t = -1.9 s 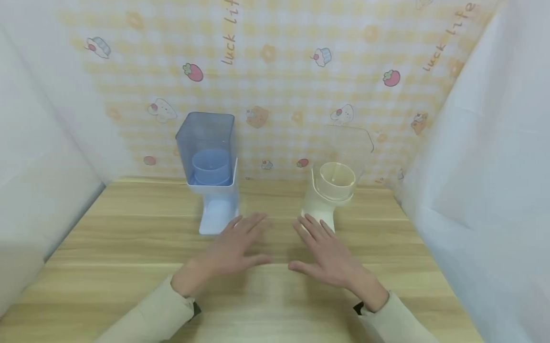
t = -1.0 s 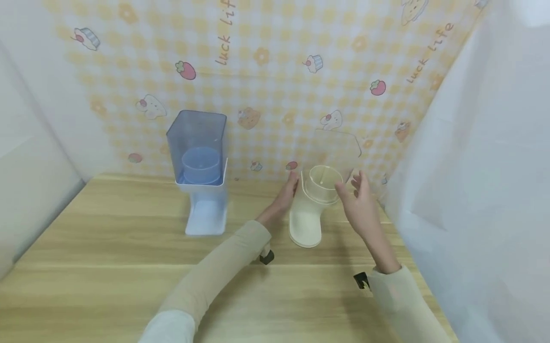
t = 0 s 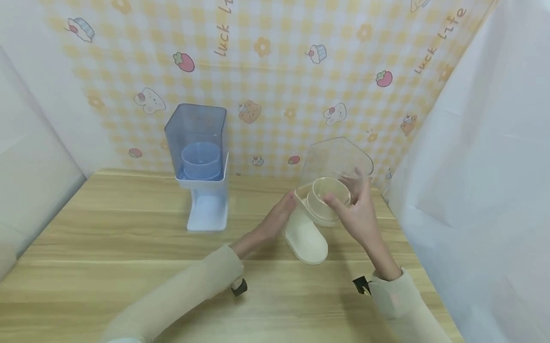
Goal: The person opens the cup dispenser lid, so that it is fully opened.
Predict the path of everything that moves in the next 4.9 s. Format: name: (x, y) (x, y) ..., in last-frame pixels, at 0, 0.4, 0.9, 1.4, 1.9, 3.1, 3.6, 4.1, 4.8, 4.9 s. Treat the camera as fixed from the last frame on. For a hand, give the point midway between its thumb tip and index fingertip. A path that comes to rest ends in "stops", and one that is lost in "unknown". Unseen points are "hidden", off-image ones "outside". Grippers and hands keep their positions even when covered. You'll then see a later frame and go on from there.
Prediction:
cream cup dispenser base: (315, 219) (316, 227) (316, 231) (315, 233) (315, 232) (320, 230) stops
clear plastic dispenser lid: (336, 175) (337, 182) (340, 184) (339, 185) (339, 184) (339, 182) (344, 183) stops
left hand: (296, 195) (308, 209) (311, 213) (312, 214) (313, 215) (314, 212) stops
right hand: (339, 180) (337, 187) (352, 170) (321, 168) (323, 171) (321, 163) (353, 166) (353, 174) (326, 175) (330, 175)

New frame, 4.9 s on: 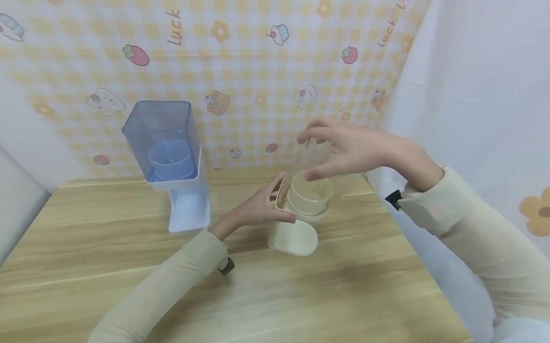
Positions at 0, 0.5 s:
clear plastic dispenser lid: (319, 166) (375, 138)
right hand: (300, 160) (356, 118)

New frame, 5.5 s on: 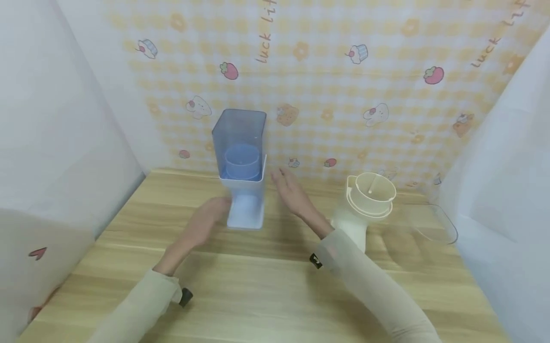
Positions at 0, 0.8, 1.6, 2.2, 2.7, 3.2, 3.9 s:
light blue cup dispenser base: (244, 187) (244, 190) (249, 224) (260, 250) (262, 255) stops
blue-gray translucent square dispenser lid: (240, 144) (239, 148) (243, 178) (256, 209) (256, 213) (261, 211) (262, 209)
left hand: (222, 200) (221, 166) (218, 203) (242, 238) (249, 251) stops
right hand: (271, 170) (264, 163) (260, 186) unknown

